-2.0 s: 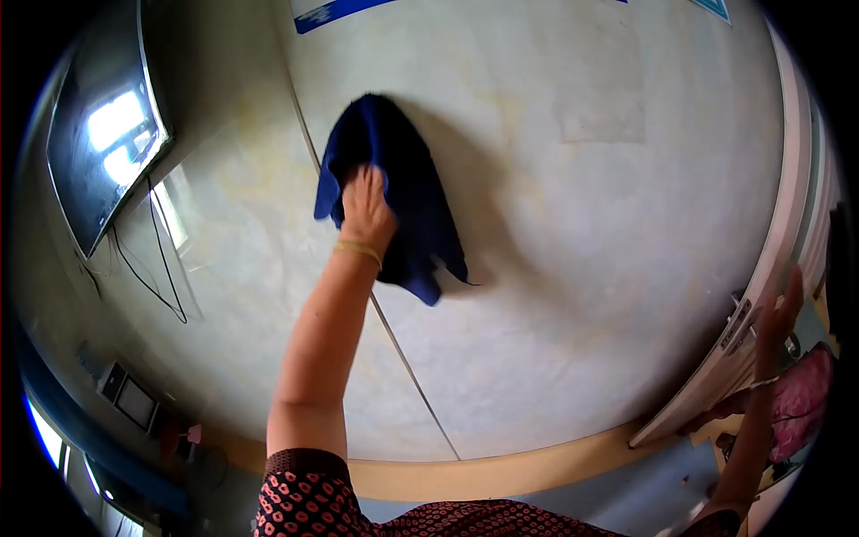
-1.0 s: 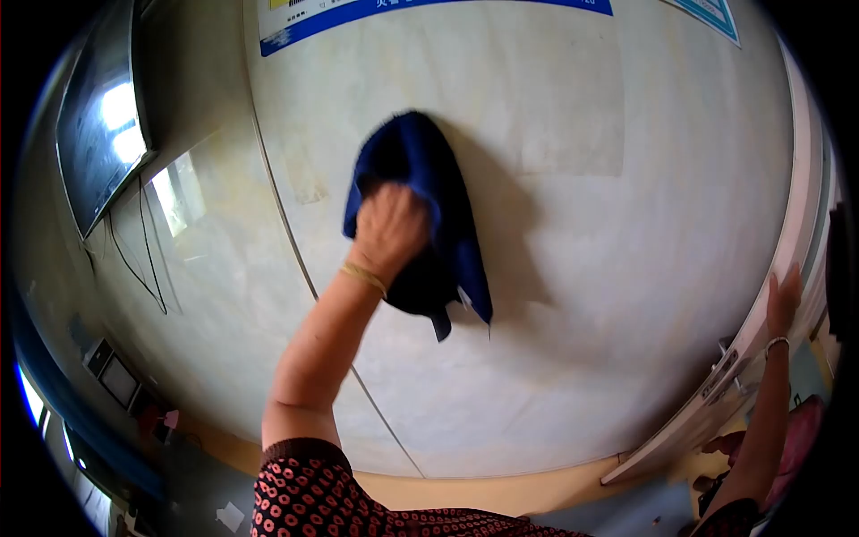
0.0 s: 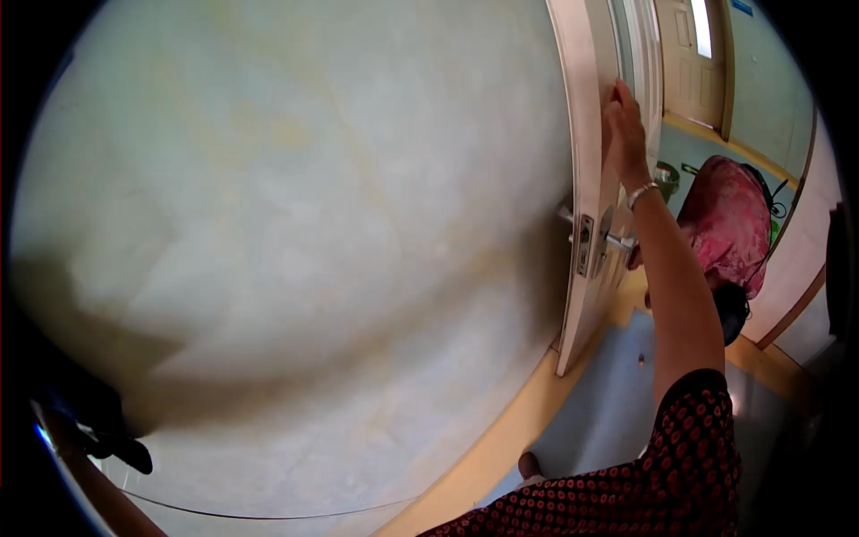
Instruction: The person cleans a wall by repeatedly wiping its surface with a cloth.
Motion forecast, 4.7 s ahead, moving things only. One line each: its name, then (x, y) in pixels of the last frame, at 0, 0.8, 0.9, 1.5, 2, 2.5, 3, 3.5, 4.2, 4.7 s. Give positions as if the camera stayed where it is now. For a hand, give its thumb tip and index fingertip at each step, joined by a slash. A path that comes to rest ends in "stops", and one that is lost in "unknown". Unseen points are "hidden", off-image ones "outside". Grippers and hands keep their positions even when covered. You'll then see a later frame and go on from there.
dark blue cloth: (78, 400) (59, 392) (74, 403) (87, 398) (152, 421) (60, 355) (48, 342) (51, 380) (50, 380) (49, 372)
right hand: (609, 105)/(616, 86) (610, 221)/(608, 217) stops

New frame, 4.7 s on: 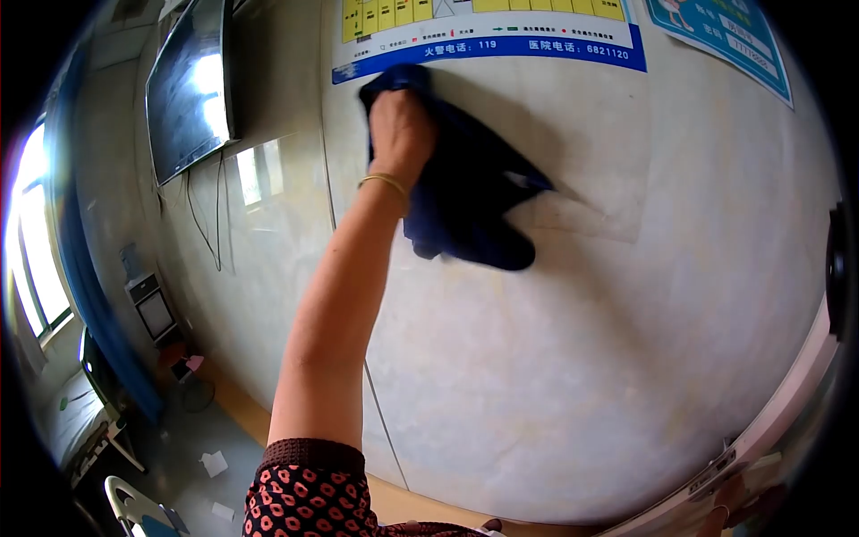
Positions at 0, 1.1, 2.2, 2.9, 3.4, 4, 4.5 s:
dark blue cloth: (446, 169) (495, 150) (413, 168) (434, 169) (430, 163) (442, 251) (439, 243)
left hand: (428, 102)/(419, 96) (498, 80)/(504, 76) (413, 86)/(417, 82) (427, 96)/(425, 81) (426, 62)/(428, 55) (448, 204)/(464, 183) (446, 190)/(463, 172)

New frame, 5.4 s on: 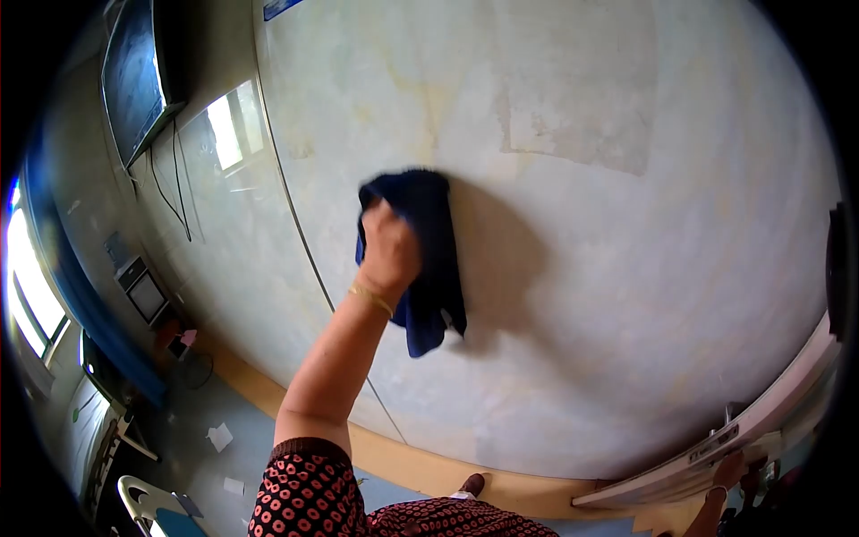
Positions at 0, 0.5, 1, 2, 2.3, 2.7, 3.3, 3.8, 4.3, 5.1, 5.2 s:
dark blue cloth: (416, 252) (417, 224) (398, 191) (425, 248) (417, 232) (428, 211) (421, 237) (422, 177) (410, 134) (417, 136) (416, 105)
left hand: (419, 211)/(436, 186) (416, 169)/(436, 151) (401, 138)/(417, 116) (413, 173)/(417, 164) (403, 168)/(408, 173) (401, 149)/(406, 153) (413, 167)/(419, 164) (403, 102)/(406, 106) (385, 50)/(393, 52) (403, 55)/(404, 64) (415, 7)/(409, 9)

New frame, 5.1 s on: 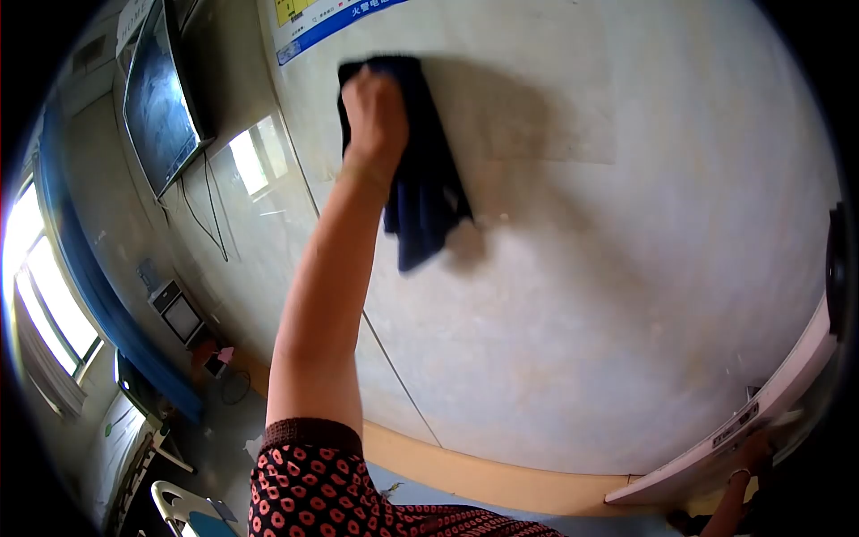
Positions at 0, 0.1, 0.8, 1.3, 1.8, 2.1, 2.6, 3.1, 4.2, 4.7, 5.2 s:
dark blue cloth: (409, 156) (405, 131) (422, 203) (408, 177) (388, 250) (403, 258) (434, 236) (429, 196) (412, 161) (413, 182) (412, 158)
left hand: (390, 93)/(391, 100) (392, 52)/(388, 54) (401, 135)/(403, 135) (383, 113)/(378, 123) (378, 165)/(387, 148) (397, 198)/(397, 179) (447, 204)/(434, 210) (432, 166)/(430, 174) (387, 96)/(391, 95) (405, 113)/(406, 117) (395, 95)/(398, 100)

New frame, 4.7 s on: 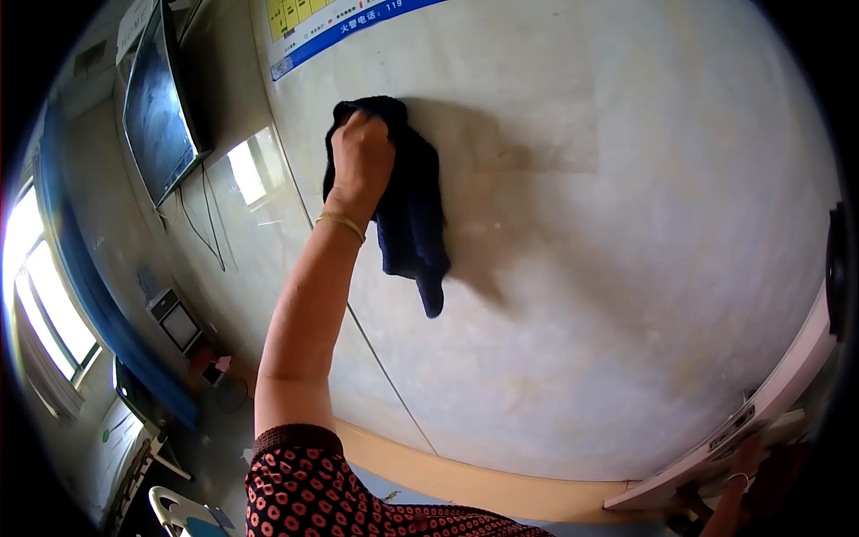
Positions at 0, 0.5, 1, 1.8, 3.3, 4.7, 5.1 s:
dark blue cloth: (395, 193) (393, 171) (380, 146) (385, 149) (390, 157) (386, 162) (386, 153)
left hand: (386, 127)/(386, 131) (376, 110)/(379, 115) (364, 80)/(368, 82) (369, 81)/(371, 82) (369, 88)/(371, 90) (370, 93)/(375, 90) (369, 77)/(369, 77)

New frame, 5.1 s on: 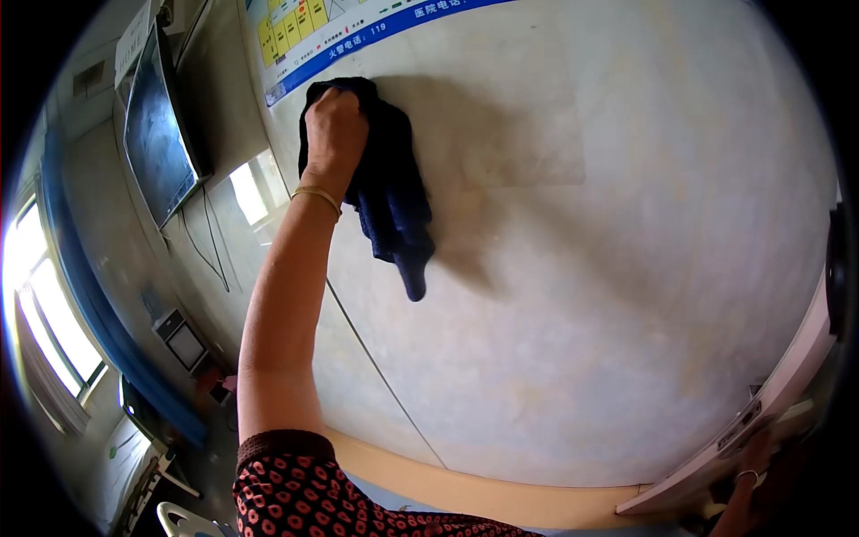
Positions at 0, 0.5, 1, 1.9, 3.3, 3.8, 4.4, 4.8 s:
dark blue cloth: (376, 175) (367, 150) (364, 147) (379, 169) (371, 143) (369, 156) (356, 156) (363, 145)
left hand: (356, 102)/(356, 102) (344, 81)/(345, 80) (341, 75)/(341, 75) (359, 92)/(356, 90) (345, 67)/(341, 70) (345, 78)/(342, 76) (309, 94)/(304, 94) (343, 73)/(339, 72)

